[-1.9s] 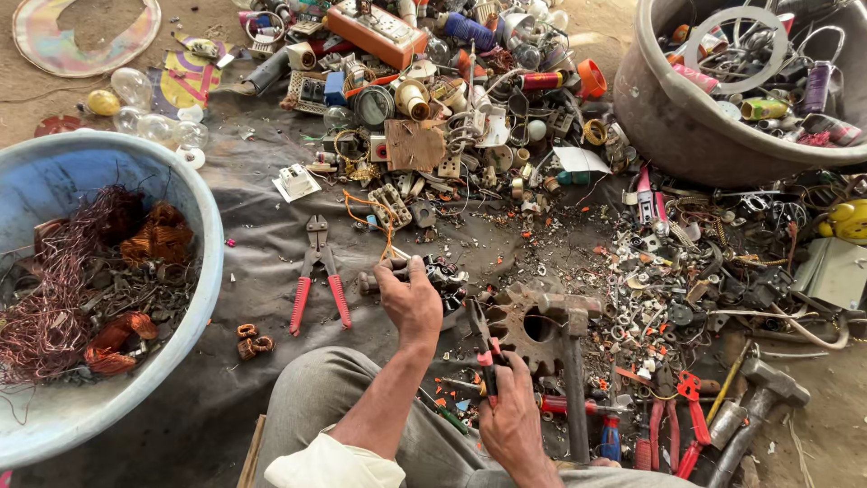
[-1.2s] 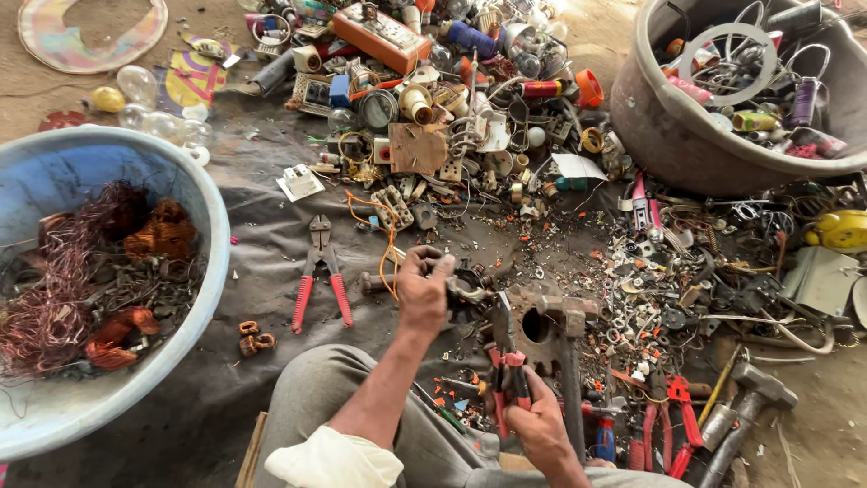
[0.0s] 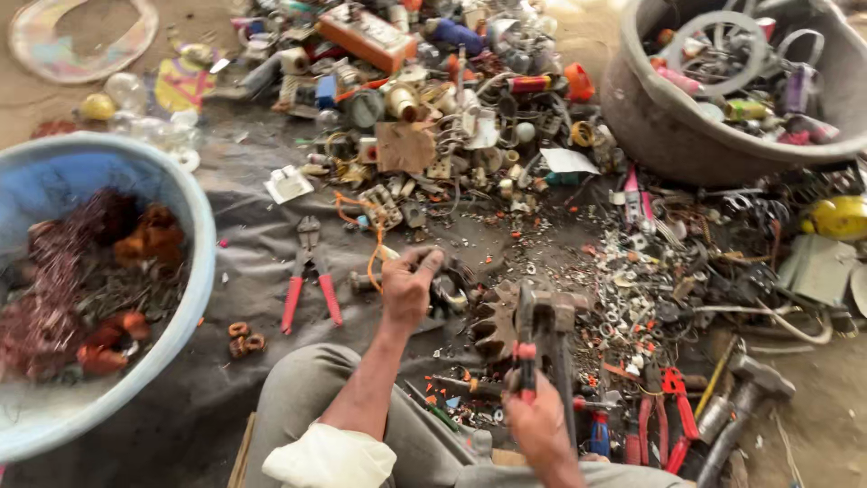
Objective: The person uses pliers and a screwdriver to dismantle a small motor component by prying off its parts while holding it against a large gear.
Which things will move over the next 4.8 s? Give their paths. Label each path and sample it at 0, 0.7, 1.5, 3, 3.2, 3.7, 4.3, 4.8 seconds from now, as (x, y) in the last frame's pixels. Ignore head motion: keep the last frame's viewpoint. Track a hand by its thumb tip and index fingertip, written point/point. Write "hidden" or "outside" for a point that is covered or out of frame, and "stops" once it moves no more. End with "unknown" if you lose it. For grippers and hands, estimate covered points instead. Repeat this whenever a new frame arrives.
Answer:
small black motor stator with copper windings: (444, 289) (418, 271) (435, 270) (435, 285) (432, 278) (428, 284) (410, 277) (417, 277)
pliers with red and black handles: (524, 351) (493, 362) (544, 349) (474, 368) (470, 360) (465, 357) (469, 380) (497, 358)
left hand: (433, 253)/(434, 251) (400, 262)/(382, 247) (409, 247)/(412, 246) (405, 266)/(410, 262) (402, 260)/(406, 257) (397, 260)/(409, 262) (376, 255)/(383, 256) (393, 264)/(407, 263)
right hand: (501, 392)/(500, 365) (498, 411)/(491, 390) (526, 395)/(530, 379) (460, 416)/(460, 390) (455, 407)/(461, 390) (460, 401)/(452, 369) (472, 424)/(462, 409) (490, 402)/(485, 390)

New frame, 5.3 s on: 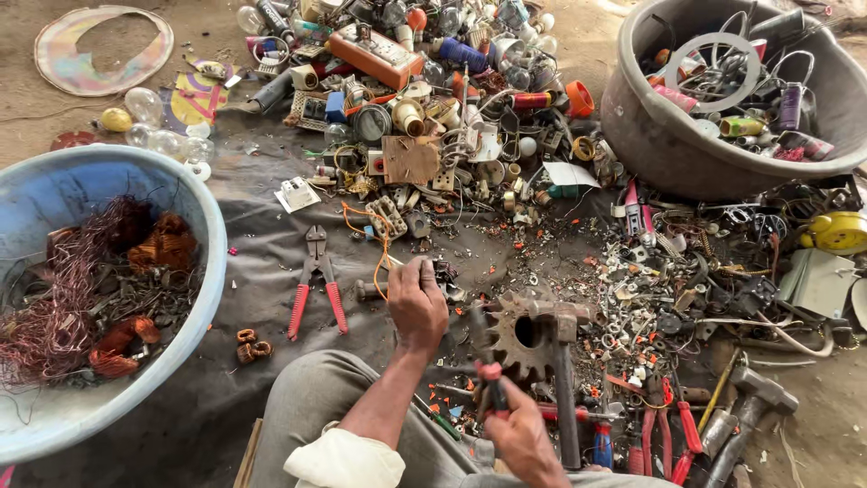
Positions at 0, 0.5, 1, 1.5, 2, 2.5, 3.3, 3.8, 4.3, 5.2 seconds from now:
small black motor stator with copper windings: (438, 279) (430, 281) (440, 284) (437, 283) (444, 287) (436, 284) (450, 293) (443, 285) (417, 275) (440, 279)
pliers with red and black handles: (488, 369) (474, 381) (504, 359) (510, 360) (481, 362) (478, 375) (512, 354) (534, 351) (521, 365) (535, 355)
left hand: (428, 263)/(423, 258) (410, 259)/(409, 262) (417, 259)/(424, 259) (409, 261)/(417, 260) (417, 267)/(424, 270) (405, 265)/(413, 266) (426, 264)/(432, 262) (417, 258)/(424, 260) (393, 259)/(389, 258) (412, 258)/(418, 257)
right hand: (490, 417)/(477, 389) (483, 434)/(468, 389) (492, 398)/(490, 385) (490, 403)/(492, 386) (474, 411)/(472, 393) (475, 419)/(468, 410) (496, 401)/(496, 387) (515, 393)/(516, 385) (503, 408)/(505, 397) (521, 404)/(520, 365)

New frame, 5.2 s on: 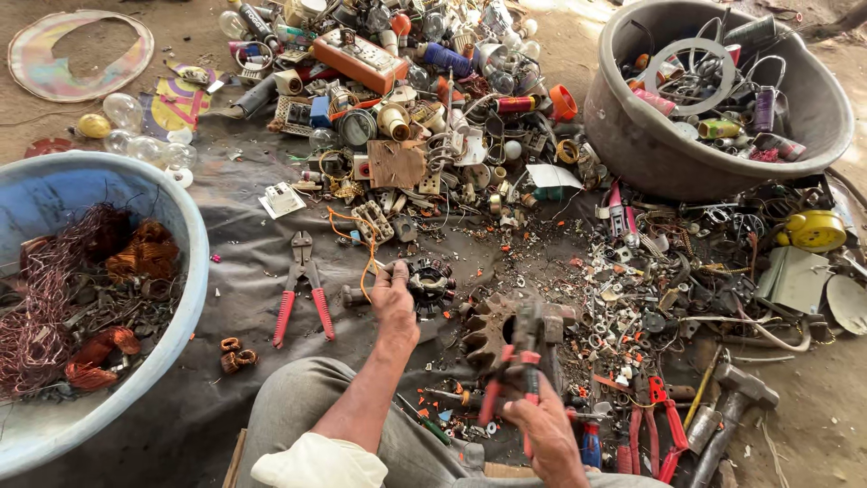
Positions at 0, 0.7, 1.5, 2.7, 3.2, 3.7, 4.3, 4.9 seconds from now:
pliers with red and black handles: (522, 358) (476, 362) (485, 369) (486, 373) (475, 372) (469, 367) (462, 376) (473, 372)
left hand: (399, 263)/(404, 262) (410, 265)/(417, 264) (398, 264)/(405, 265) (382, 258)/(388, 257) (400, 265)/(406, 262) (403, 266)/(410, 267) (421, 279)/(410, 266) (414, 281)/(410, 262)
right hand: (508, 407)/(507, 368) (472, 413)/(464, 377) (484, 414)/(483, 407) (482, 420)/(477, 389) (471, 422)/(467, 395) (465, 416)/(461, 398) (461, 423)/(459, 413) (472, 420)/(463, 380)

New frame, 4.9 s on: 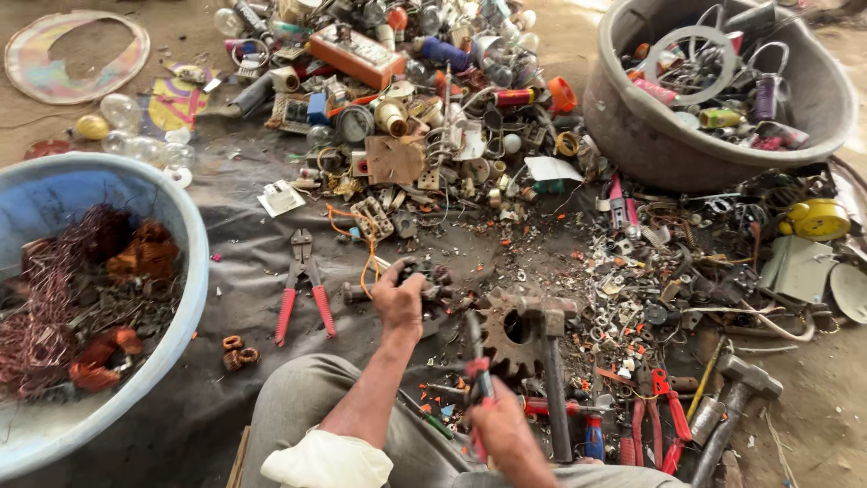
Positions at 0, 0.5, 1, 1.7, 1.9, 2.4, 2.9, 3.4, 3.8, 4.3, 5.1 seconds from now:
small black motor stator with copper windings: (424, 285) (434, 283) (424, 279) (422, 272) (466, 295) (420, 283) (446, 302) (444, 302) (449, 294) (419, 283) (449, 299)
pliers with red and black handles: (478, 366) (482, 372) (499, 413) (513, 402) (547, 377) (522, 377) (491, 374) (476, 377) (498, 382) (503, 379) (555, 366)
left hand: (419, 275)/(415, 256) (428, 272)/(427, 254) (425, 277)/(418, 258) (428, 277)/(419, 255) (464, 301)/(467, 275) (421, 271)/(405, 262) (460, 291)/(422, 282) (435, 288)/(429, 284) (439, 280)/(430, 267) (426, 275)/(410, 265) (446, 284)/(445, 277)
right hand: (477, 413)/(469, 373) (482, 411)/(476, 386) (505, 467)/(492, 402) (521, 444)/(519, 406) (537, 428)/(535, 396) (514, 429)/(516, 401) (488, 413)/(490, 390) (477, 425)/(470, 401) (492, 438)/(485, 402) (497, 430)/(492, 393) (526, 401)/(534, 392)

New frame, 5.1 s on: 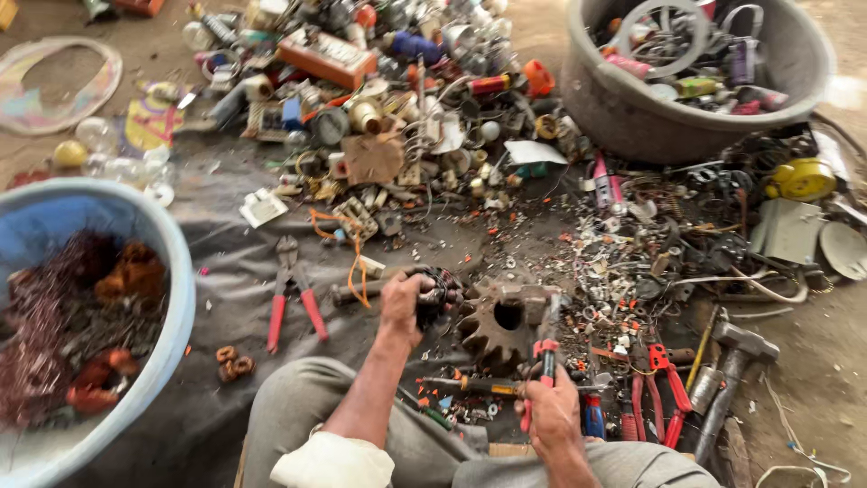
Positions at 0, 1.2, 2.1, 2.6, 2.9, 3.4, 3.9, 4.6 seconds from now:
small black motor stator with copper windings: (433, 293) (416, 283) (407, 289) (398, 280) (423, 285) (441, 287) (409, 278) (437, 290)
pliers with red and black handles: (545, 348) (476, 356) (483, 368) (497, 366) (525, 355) (551, 349) (521, 362) (483, 356)
left hand: (428, 278)/(428, 271) (420, 265)/(400, 269) (403, 273)/(386, 275) (394, 262)/(373, 267) (410, 273)/(402, 266) (433, 276)/(432, 263) (395, 262)/(387, 265) (431, 274)/(422, 275)
right hand: (519, 386)/(526, 376) (476, 404)/(477, 388) (490, 413)/(489, 404) (502, 420)/(493, 384) (511, 400)/(515, 383) (531, 387)/(538, 365) (514, 412)/(516, 371) (487, 405)/(478, 391)

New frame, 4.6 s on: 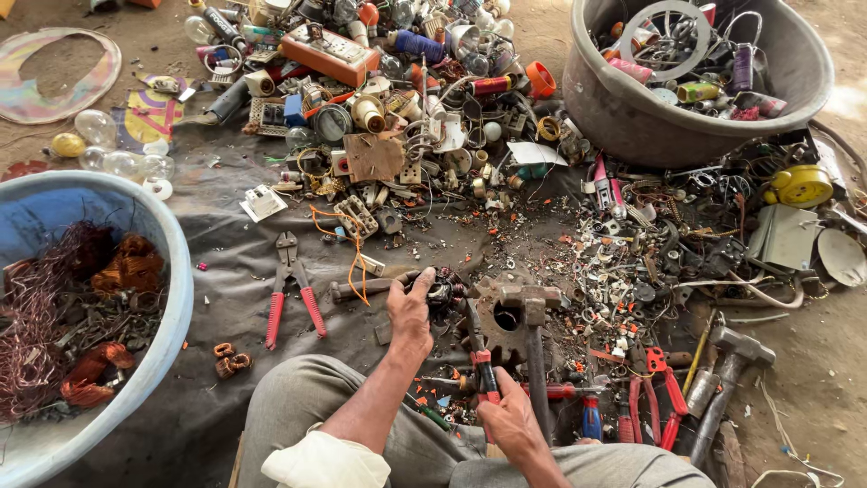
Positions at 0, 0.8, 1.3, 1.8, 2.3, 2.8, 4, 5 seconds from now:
small black motor stator with copper windings: (436, 290) (416, 283) (431, 279) (424, 284) (424, 284) (447, 296) (413, 282) (411, 280)
pliers with red and black handles: (481, 357) (512, 345) (543, 339) (480, 357) (476, 365) (485, 360) (493, 383) (497, 360)
left hand: (430, 273)/(421, 275) (425, 278)/(411, 267) (444, 274)/(430, 264) (436, 271)/(410, 269) (437, 276)/(415, 266) (447, 289)/(447, 275) (402, 272)/(402, 262) (421, 260)/(385, 268)
right hand: (484, 405)/(476, 391) (502, 392)/(502, 369) (523, 381)/(524, 358) (486, 403)/(484, 389) (482, 412)/(479, 403) (481, 406)/(475, 378) (503, 426)/(498, 405) (499, 404)/(500, 390)

